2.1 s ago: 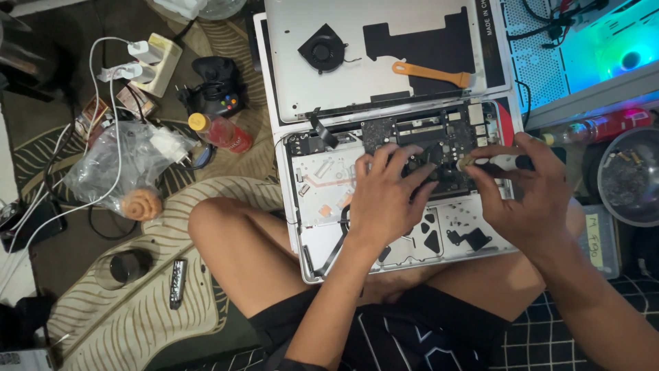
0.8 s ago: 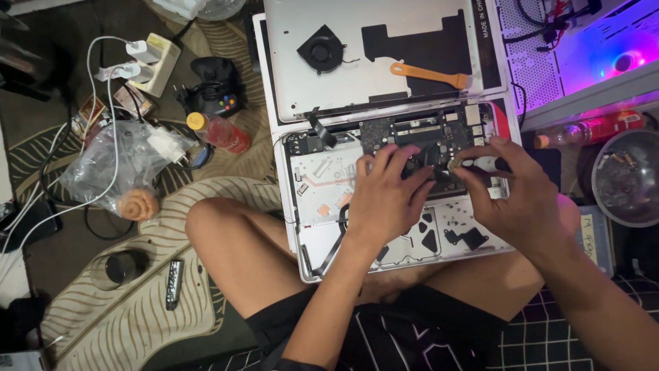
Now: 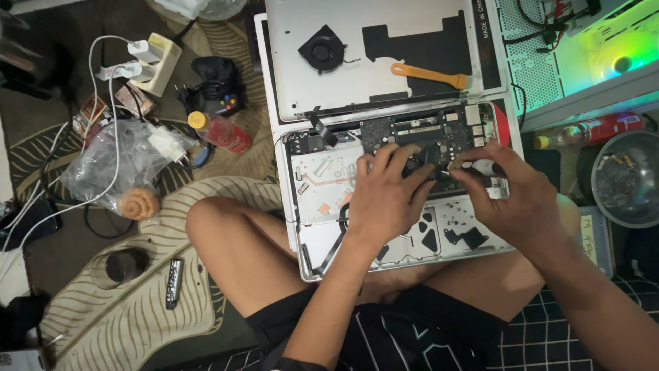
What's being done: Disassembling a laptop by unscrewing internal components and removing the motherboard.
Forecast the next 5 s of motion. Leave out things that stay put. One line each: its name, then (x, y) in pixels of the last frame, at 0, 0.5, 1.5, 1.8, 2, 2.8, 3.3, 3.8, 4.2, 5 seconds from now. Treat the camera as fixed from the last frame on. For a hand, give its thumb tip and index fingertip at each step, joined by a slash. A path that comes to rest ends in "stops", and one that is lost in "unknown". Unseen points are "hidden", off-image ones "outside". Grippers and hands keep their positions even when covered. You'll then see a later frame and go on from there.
small screwdriver with grey and black handle: (481, 166) (481, 161) (470, 165) (470, 163) (470, 162) (465, 160) (462, 159) (467, 159) (471, 156) (465, 161)
left hand: (430, 183)/(429, 166) (428, 181)/(425, 166) (428, 181)/(424, 164) (426, 181)/(423, 163) (426, 181)/(420, 159) (426, 181)/(420, 160) (422, 183)/(423, 163) (423, 182)/(423, 163) (421, 181)/(422, 162) (446, 171)/(445, 159)
right hand: (462, 173)/(478, 150) (467, 168)/(496, 133) (453, 166)/(469, 146) (452, 169)/(472, 143) (455, 165)/(472, 145) (457, 163)/(469, 142) (452, 161)/(458, 137) (450, 166)/(469, 140) (460, 158)/(472, 133) (462, 168)/(479, 134)

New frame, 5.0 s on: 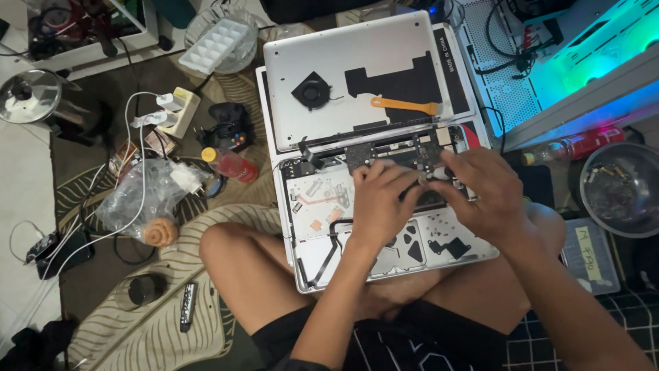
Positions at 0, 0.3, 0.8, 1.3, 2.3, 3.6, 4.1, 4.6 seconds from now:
right hand: (436, 181)/(441, 150) (590, 179)/(610, 155) (549, 251)/(557, 250) (564, 252)/(571, 247) (619, 253)/(626, 239) (449, 181)/(447, 165) (436, 175)/(441, 151) (435, 171)/(440, 147)

